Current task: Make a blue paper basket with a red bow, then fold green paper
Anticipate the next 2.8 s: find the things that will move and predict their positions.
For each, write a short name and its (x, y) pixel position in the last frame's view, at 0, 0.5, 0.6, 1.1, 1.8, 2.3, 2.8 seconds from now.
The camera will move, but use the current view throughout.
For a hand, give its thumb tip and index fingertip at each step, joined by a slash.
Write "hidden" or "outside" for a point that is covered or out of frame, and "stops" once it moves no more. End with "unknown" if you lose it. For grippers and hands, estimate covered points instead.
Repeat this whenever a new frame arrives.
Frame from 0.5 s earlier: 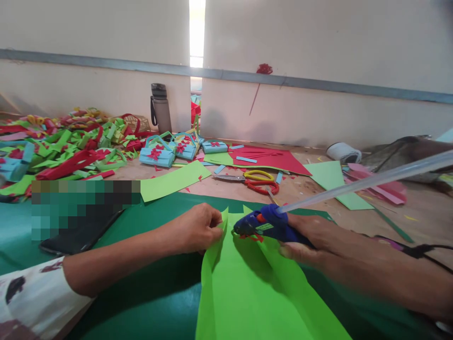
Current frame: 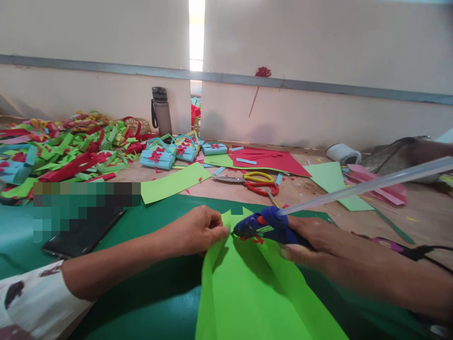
blue hot glue gun: (269, 225) (289, 201) (288, 201) (293, 205) (262, 216) (267, 225) (266, 220)
folded bright green paper sheet: (255, 288) (259, 283) (260, 281) (255, 281) (265, 288) stops
left hand: (228, 230)/(218, 241) (215, 243)/(218, 244) (218, 241)/(226, 236) (217, 257)/(236, 247) (221, 257)/(232, 239) stops
right hand: (278, 244)/(268, 227) (288, 219)/(293, 241) (288, 218)/(295, 245) (291, 222)/(281, 220) (273, 234)/(280, 235) (279, 246)/(284, 249) (276, 238)/(278, 238)

